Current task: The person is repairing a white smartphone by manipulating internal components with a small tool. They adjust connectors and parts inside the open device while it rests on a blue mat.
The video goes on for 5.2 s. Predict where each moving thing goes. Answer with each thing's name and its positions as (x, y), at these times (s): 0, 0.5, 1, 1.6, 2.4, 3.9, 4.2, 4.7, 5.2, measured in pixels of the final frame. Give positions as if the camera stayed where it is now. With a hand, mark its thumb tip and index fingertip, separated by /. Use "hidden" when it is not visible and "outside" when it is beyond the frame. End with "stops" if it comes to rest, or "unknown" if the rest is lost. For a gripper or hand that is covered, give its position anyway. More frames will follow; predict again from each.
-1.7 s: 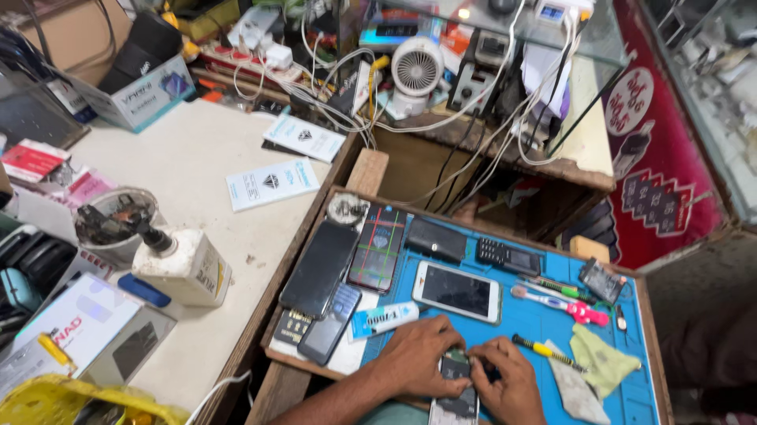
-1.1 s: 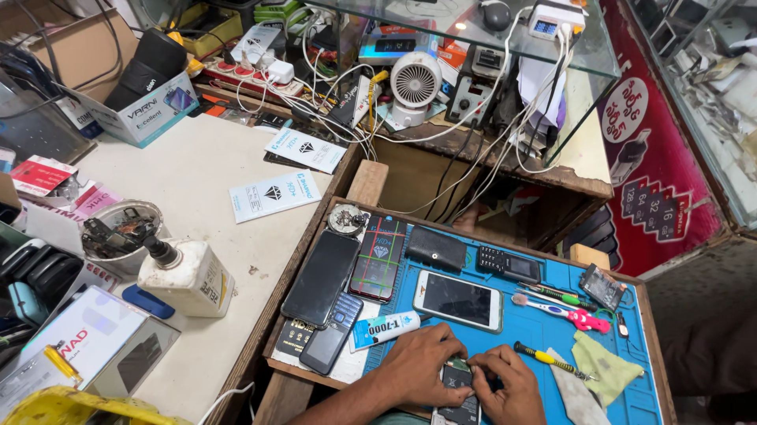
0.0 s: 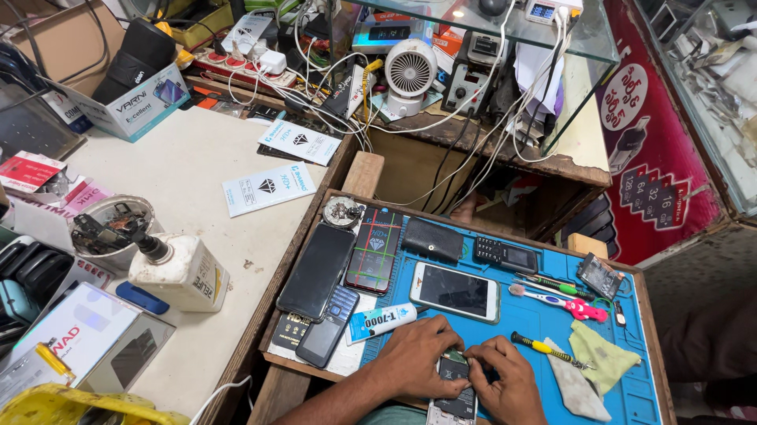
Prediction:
right hand: (471, 364)/(468, 352) (470, 363)/(469, 352) (471, 363)/(470, 352) (470, 364)/(469, 353) (471, 365)/(469, 354) (470, 366)/(468, 356) (496, 349)/(497, 344) (536, 363)/(537, 369) (489, 356)/(486, 350)

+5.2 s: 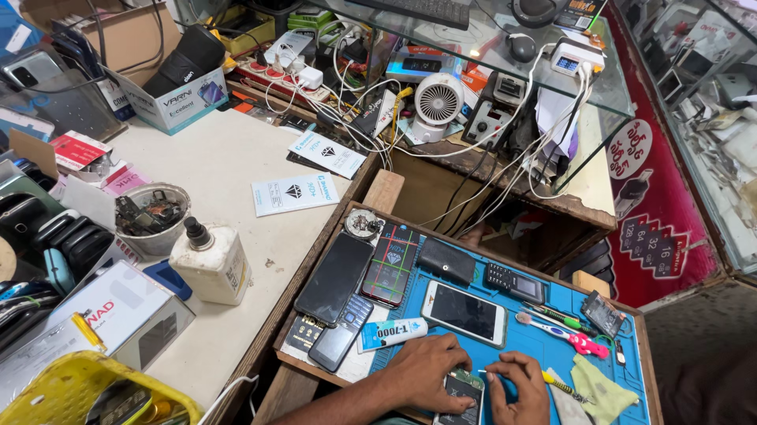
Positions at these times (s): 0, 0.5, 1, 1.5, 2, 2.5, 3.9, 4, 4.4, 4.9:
opened white smartphone: (460, 403) (458, 406) (458, 408) (460, 411) (459, 411) (458, 413) stops

